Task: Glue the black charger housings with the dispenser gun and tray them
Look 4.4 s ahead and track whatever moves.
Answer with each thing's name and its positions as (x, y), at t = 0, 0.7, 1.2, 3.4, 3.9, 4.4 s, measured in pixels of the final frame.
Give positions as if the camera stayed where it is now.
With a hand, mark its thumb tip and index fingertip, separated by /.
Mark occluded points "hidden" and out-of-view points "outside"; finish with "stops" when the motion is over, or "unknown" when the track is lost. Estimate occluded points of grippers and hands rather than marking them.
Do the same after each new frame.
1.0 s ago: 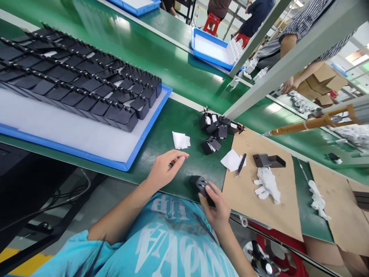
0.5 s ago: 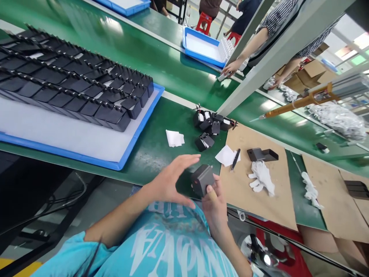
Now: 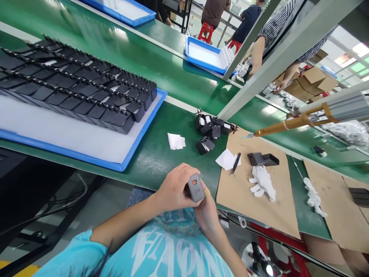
black charger housing: (195, 188) (193, 186) (189, 176) hidden outside outside
black charger housing: (199, 122) (199, 122) (199, 122) (200, 117) (182, 170) (183, 176)
left hand: (199, 190)/(201, 174) (200, 196)/(198, 173) (191, 184)/(193, 166) unknown
right hand: (202, 183)/(189, 188) (198, 185)/(187, 187) (200, 185)/(201, 178) (195, 124)/(198, 100) (180, 184)/(190, 146) (278, 129)/(303, 119)

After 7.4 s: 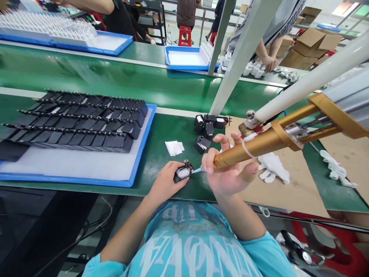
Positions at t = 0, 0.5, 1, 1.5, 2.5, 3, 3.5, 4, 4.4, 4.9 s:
black charger housing: (183, 173) (185, 168) (190, 169) (184, 173) (182, 170) (151, 166) (110, 162) (105, 161) stops
black charger housing: (331, 114) (331, 114) (331, 114) (331, 114) (331, 114) hidden hidden hidden (202, 105) (196, 175)
gold glue dispenser gun: (264, 142) (276, 144) (287, 142) (287, 140) (282, 140) (282, 141) (289, 143) (286, 145) (288, 147) (285, 143)
left hand: (186, 177)/(186, 166) (190, 168)/(194, 161) (187, 172)/(194, 156) (190, 171)/(192, 168) (177, 157)/(187, 156) (145, 161)/(146, 152) (122, 139)/(98, 121) unknown
right hand: (260, 163)/(231, 141) (266, 159)/(244, 143) (271, 161)/(250, 147) (270, 158)/(250, 146) (273, 158)/(257, 140) (272, 159)/(257, 141) (271, 163)/(257, 144) (261, 161)/(252, 146) (260, 162)/(252, 151) (260, 157)/(254, 147)

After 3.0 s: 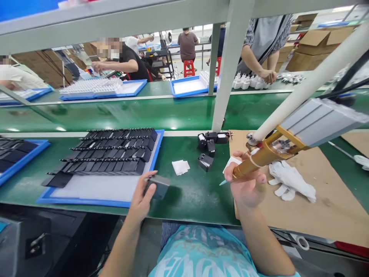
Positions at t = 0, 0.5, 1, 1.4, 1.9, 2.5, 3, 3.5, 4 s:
black charger housing: (157, 187) (123, 185) (120, 184) stops
black charger housing: hidden hidden hidden (193, 129) (194, 194) (189, 192) (190, 192) (188, 192) (188, 194)
gold glue dispenser gun: (261, 157) (265, 159) (266, 160) (266, 163) (264, 158) (259, 159) (238, 157) (241, 159) (241, 161)
left hand: (152, 182)/(153, 173) (135, 164)/(118, 151) unknown
right hand: (262, 174)/(248, 156) (262, 178)/(249, 160) (253, 177)/(245, 162) (252, 178)/(245, 166) (251, 172)/(247, 162) (245, 176)/(241, 160) (223, 174)/(213, 155) (227, 177)/(215, 157) (228, 178)/(216, 167)

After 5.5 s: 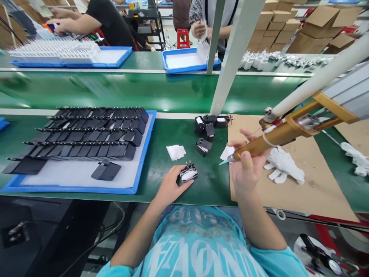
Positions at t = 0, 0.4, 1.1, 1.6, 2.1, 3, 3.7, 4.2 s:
black charger housing: (187, 175) (187, 177) (187, 182) (187, 181) (188, 173) (190, 174) (180, 174) (180, 180)
gold glue dispenser gun: (281, 134) (286, 86) stops
left hand: (190, 179)/(187, 168) (191, 180)/(188, 169) (188, 180)/(189, 171) (188, 182)/(189, 167) (191, 170)/(196, 162) (198, 174)/(198, 166) (187, 165)/(189, 160) (179, 174)/(186, 166)
right hand: (242, 152)/(253, 135) (249, 146)/(276, 130) (188, 192)/(182, 178) (192, 185)/(187, 177) (208, 163)/(206, 152) (211, 164)/(211, 150) (214, 160)/(214, 147) (211, 160)/(210, 147)

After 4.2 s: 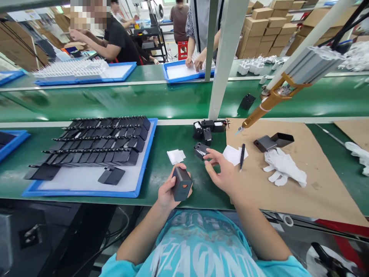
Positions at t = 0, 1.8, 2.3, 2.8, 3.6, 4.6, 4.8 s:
black charger housing: (112, 176) hidden (48, 174) stops
black charger housing: (182, 184) hidden (60, 173) stops
black charger housing: (247, 102) (247, 102) (247, 102) (192, 102) (180, 175) (183, 176) (183, 178)
gold glue dispenser gun: (269, 102) (269, 102) (269, 102) (269, 102) (269, 102) (247, 141) (235, 139)
right hand: (208, 163)/(206, 151) (202, 157)/(205, 144) (193, 124)/(199, 123) (186, 104)/(190, 99) (260, 119)/(264, 113) (233, 151)/(222, 137) (220, 151)/(214, 139)

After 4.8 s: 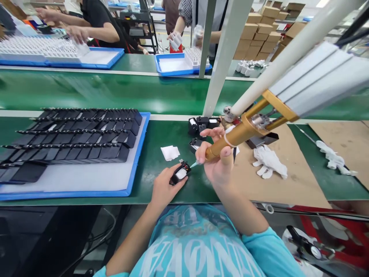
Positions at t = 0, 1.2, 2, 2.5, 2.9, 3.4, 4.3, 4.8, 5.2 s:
black charger housing: (180, 174) (186, 173) (180, 169) (185, 170) (187, 170) (186, 172) (183, 175) (180, 164) (181, 165)
gold glue dispenser gun: (239, 134) (229, 138) (248, 137) (253, 134) (255, 133) (256, 134) (257, 133) (257, 132) (261, 118)
left hand: (185, 177)/(181, 165) (193, 175)/(189, 165) (184, 167)/(187, 159) (184, 173)/(189, 162) (183, 172)/(191, 163) (185, 174)/(187, 167) (171, 166)/(179, 159) (183, 168)/(184, 161) (183, 172)/(183, 150)
right hand: (224, 146)/(215, 134) (224, 154)/(208, 143) (248, 151)/(230, 138) (248, 148)/(233, 138) (250, 148)/(233, 139) (251, 149)/(235, 140) (252, 149)/(239, 137) (249, 148)/(241, 136) (238, 132)/(246, 126)

